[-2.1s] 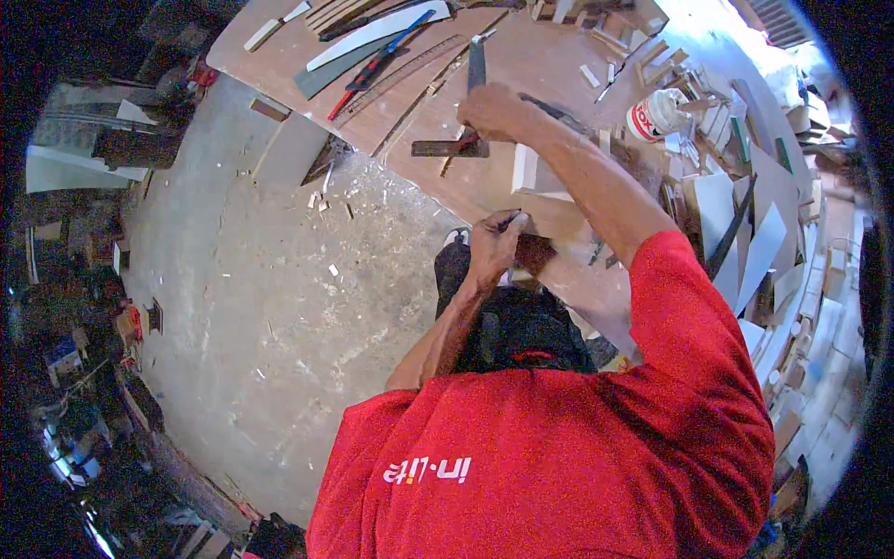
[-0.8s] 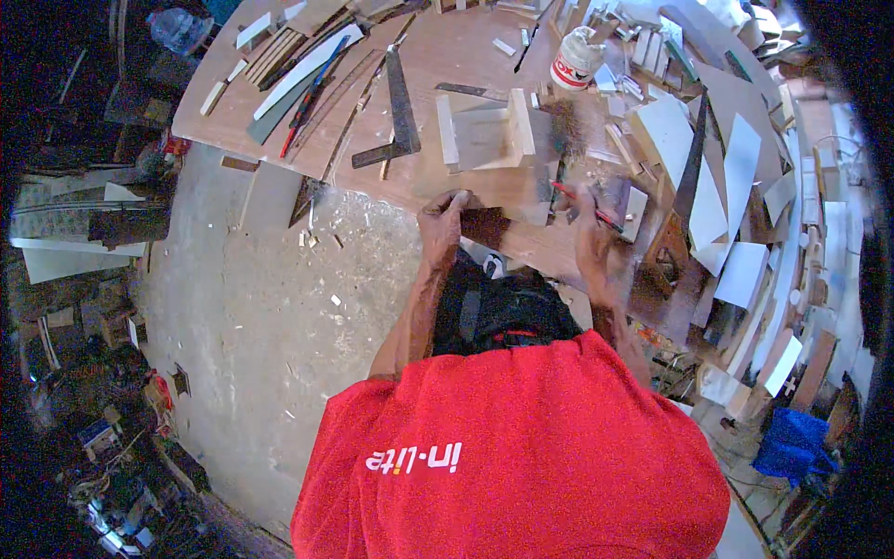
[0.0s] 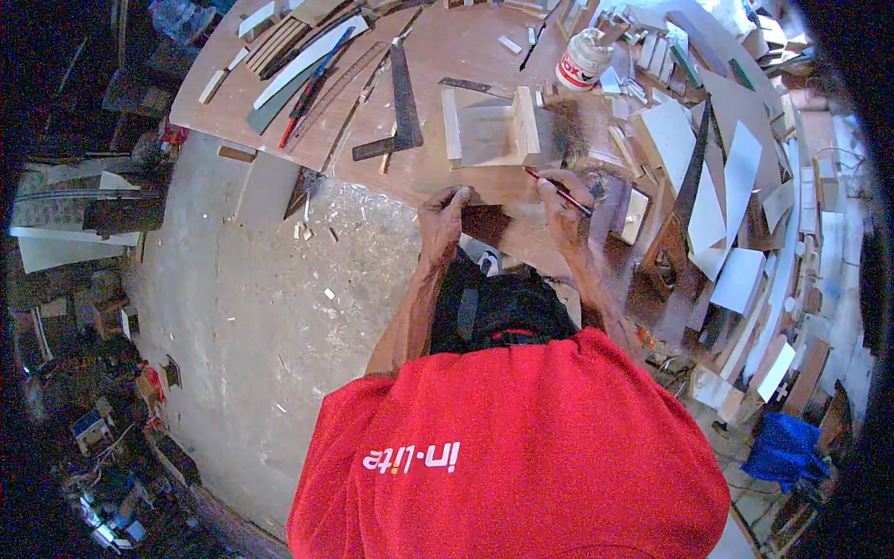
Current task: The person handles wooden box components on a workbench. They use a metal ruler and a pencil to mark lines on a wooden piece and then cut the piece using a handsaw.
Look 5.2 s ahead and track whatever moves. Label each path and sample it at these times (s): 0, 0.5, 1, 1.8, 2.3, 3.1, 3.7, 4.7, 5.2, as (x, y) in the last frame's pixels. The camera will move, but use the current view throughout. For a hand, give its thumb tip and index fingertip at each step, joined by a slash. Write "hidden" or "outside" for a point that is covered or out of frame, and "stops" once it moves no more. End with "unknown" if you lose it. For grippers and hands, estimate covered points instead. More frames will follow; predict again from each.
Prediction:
metal try square: (405, 106) (405, 106) (405, 106) (405, 106) (405, 106) (405, 106) (406, 109) (551, 116) (569, 119)
red pencil: (559, 191) (559, 191) (559, 190) (559, 189) (558, 189) (601, 229) (615, 232) (604, 190) (614, 208)
small flat wooden panel: (499, 184) (499, 185) (499, 185) (500, 185) (499, 185) (507, 198) (554, 192) (511, 144) (529, 157)
left hand: (468, 193)/(473, 196) (467, 192)/(472, 193) (467, 193)/(471, 193) (467, 192)/(470, 193) (467, 192)/(471, 192) (469, 203)/(474, 205) (392, 161)/(386, 141) (516, 218)/(531, 186) (548, 227)/(549, 193)
right hand: (546, 183)/(543, 177) (544, 182)/(543, 177) (543, 181)/(541, 178) (545, 183)/(543, 179) (545, 182)/(542, 178) (599, 207)/(585, 203) (591, 212)/(585, 208) (582, 163)/(572, 162) (579, 182)/(579, 180)

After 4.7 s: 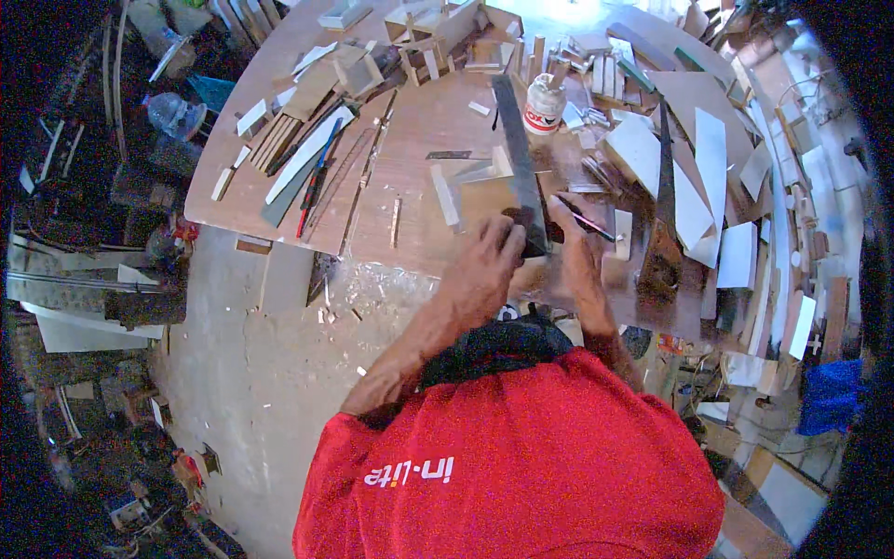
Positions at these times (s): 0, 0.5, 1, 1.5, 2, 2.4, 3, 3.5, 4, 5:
metal try square: (521, 168) (534, 166) (511, 186) (506, 183) (505, 189) (502, 190) (499, 190) (499, 194) (500, 197) (493, 202)
red pencil: (583, 218) (596, 231) (639, 240) (613, 251) (624, 250) (622, 249) (618, 247) (614, 246) (616, 254) (616, 257)
small flat wooden panel: (496, 200) (513, 207) (548, 208) (545, 190) (559, 192) (556, 194) (551, 193) (550, 196) (549, 200) (544, 205)
left hand: (513, 262)/(519, 232) (541, 263)/(535, 233) (539, 204)/(533, 228) (538, 205)/(535, 218) (555, 208)/(550, 232) (549, 205)/(544, 232) (546, 205)/(540, 239) (543, 206)/(539, 238) (545, 210)/(536, 243) (538, 214)/(534, 237)
right hand: (557, 200)/(551, 201) (560, 217)/(560, 215) (606, 204)/(592, 194) (583, 229)/(581, 227) (587, 222)/(589, 216) (587, 223)/(589, 215) (581, 223)/(584, 216) (580, 225)/(583, 217) (580, 228)/(582, 220) (638, 216)/(615, 209)

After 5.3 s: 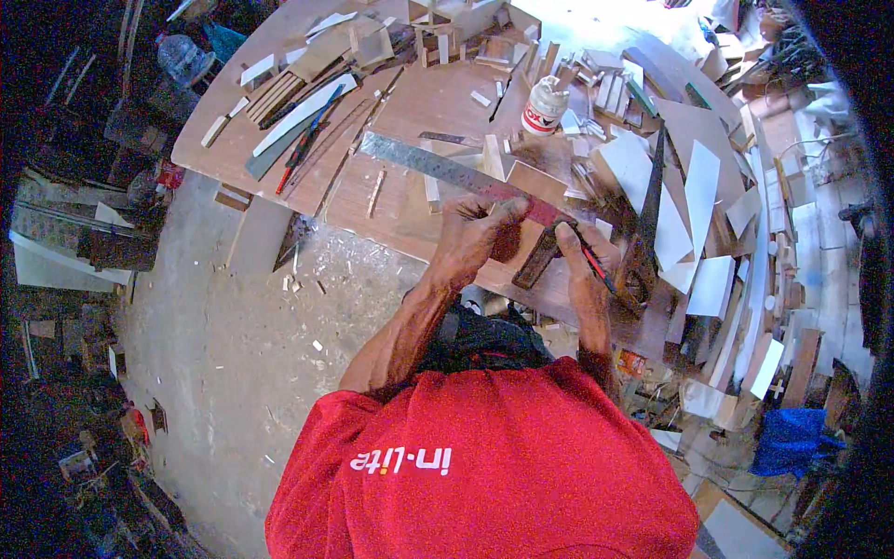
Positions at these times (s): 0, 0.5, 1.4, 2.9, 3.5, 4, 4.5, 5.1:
metal try square: (478, 183) (481, 184) (478, 181) (484, 173) (473, 178) (561, 145) (419, 119) (392, 138)
red pencil: (592, 260) (594, 259) (590, 225) (596, 228) (575, 241) (623, 247) (486, 176) (393, 184)
small flat wooden panel: (531, 193) (533, 194) (534, 198) (535, 195) (519, 202) (494, 207) (329, 211) (319, 177)
left hand: (522, 200)/(513, 228) (527, 203)/(518, 226) (529, 208)/(523, 219) (525, 203)/(513, 221) (513, 206)/(502, 223) (486, 212)/(493, 201) (333, 215)/(333, 205) (334, 180)/(336, 176)
right hand: (563, 229)/(560, 229) (566, 228)/(560, 226) (566, 208)/(562, 204) (573, 218)/(573, 211) (549, 228)/(546, 225) (595, 215)/(588, 219) (450, 158)/(448, 165) (387, 168)/(385, 174)

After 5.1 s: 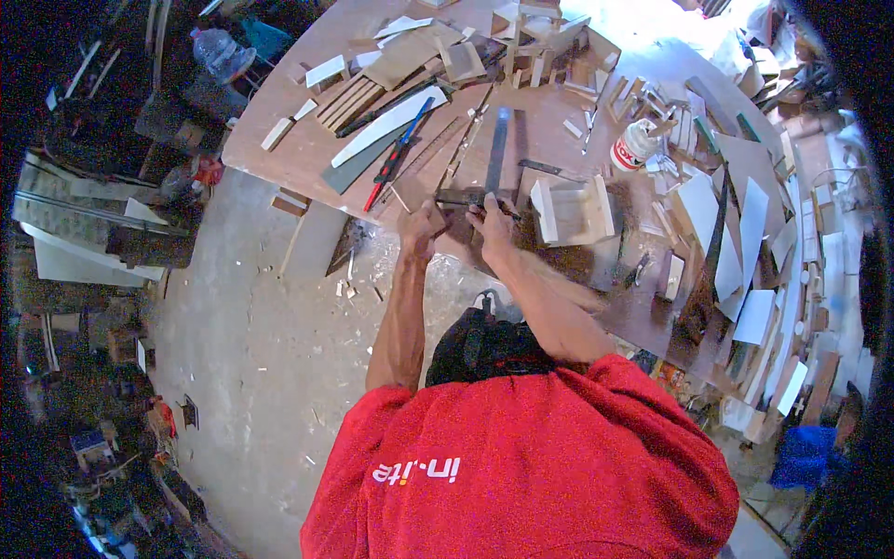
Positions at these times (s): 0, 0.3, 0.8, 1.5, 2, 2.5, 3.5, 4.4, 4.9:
red pencil: (496, 212) (495, 196) (497, 187) (489, 188) stops
small flat wooden panel: (412, 196) (400, 187) (397, 170) (409, 166) (551, 208) (576, 276) (583, 302) (483, 205) (476, 186)
left hand: (429, 201)/(429, 196) (425, 183)/(419, 183) (420, 179)/(416, 186) (432, 186)/(426, 183) (565, 239)/(574, 215) (589, 304)/(593, 300) (605, 323)/(603, 331) (509, 226)/(507, 208) (489, 205)/(493, 200)
right hand: (487, 194)/(484, 199) (478, 187)/(475, 192) (493, 208)/(494, 182) (479, 246)/(493, 245) (626, 237)/(610, 230) (590, 297)/(601, 277) (608, 297)/(600, 299) (587, 269)/(596, 263) (582, 241)/(586, 214)

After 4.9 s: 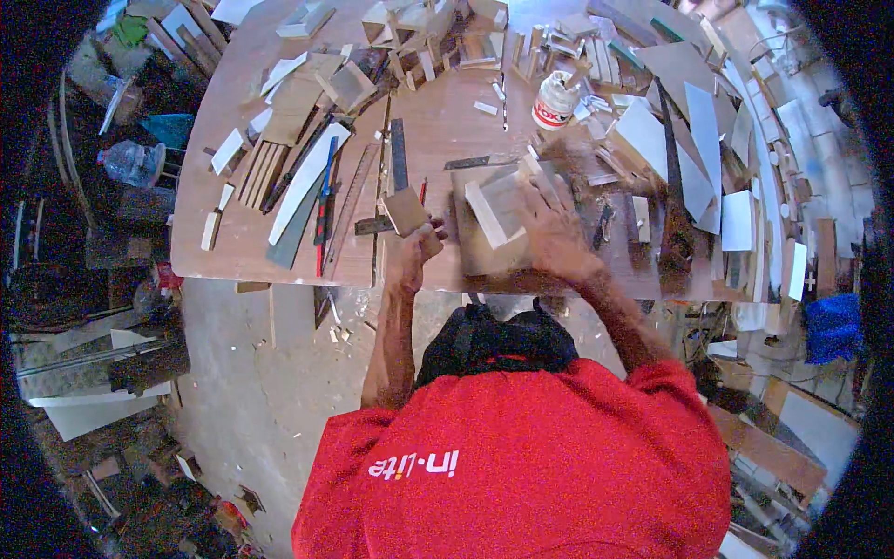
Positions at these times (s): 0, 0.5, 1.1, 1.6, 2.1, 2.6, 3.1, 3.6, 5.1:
small flat wooden panel: (408, 214) (454, 210) (398, 176) (394, 141) (439, 164) (520, 232) (547, 255) (523, 220) (525, 217)
open wooden box assembly: (511, 203) (534, 200) (457, 168) (451, 139) (448, 130) stops
left hand: (427, 227)/(430, 219) (478, 230)/(479, 223) (414, 194)/(417, 202) (403, 159)/(408, 163) (460, 189)/(467, 172) (530, 257)/(538, 255) (548, 273)/(546, 263) (517, 234)/(511, 206) (518, 236)/(506, 203)
right hand: (531, 227)/(525, 199) (590, 206)/(591, 198) (514, 168)/(509, 184) (499, 150)/(500, 137) (499, 181)/(497, 171) (566, 247)/(565, 248) (619, 284)/(620, 282) (594, 235)/(602, 238) (610, 252)/(615, 249)

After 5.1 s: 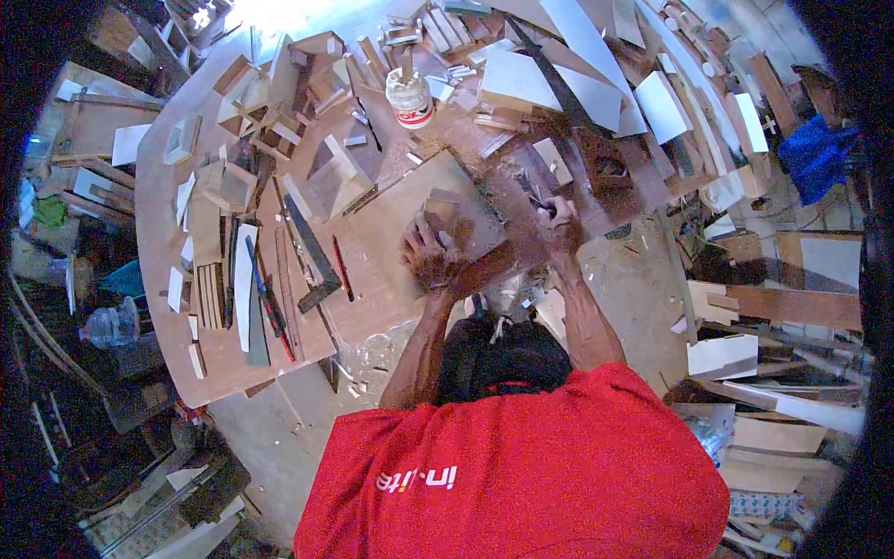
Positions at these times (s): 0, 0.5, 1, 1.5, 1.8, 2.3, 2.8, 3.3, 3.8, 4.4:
short dark metal blade: (531, 193) (531, 197) (582, 209) (507, 168) (483, 170) (526, 166) (495, 202) (608, 249) (638, 244) (644, 228)
left hand: (445, 239)/(417, 216) (443, 233)/(418, 216) (442, 235)/(419, 214) (448, 232)/(419, 215) (443, 237)/(418, 216) (446, 236)/(423, 214) (445, 236)/(419, 214) (446, 232)/(418, 212) (451, 223)/(427, 206) (425, 234)/(397, 218)
right hand: (542, 208)/(546, 202) (539, 214)/(549, 208) (581, 233)/(588, 233) (509, 188)/(520, 181) (499, 186)/(507, 182) (527, 189)/(534, 188) (507, 220)/(518, 215) (596, 261)/(601, 266) (619, 269)/(620, 267) (607, 235)/(609, 241)

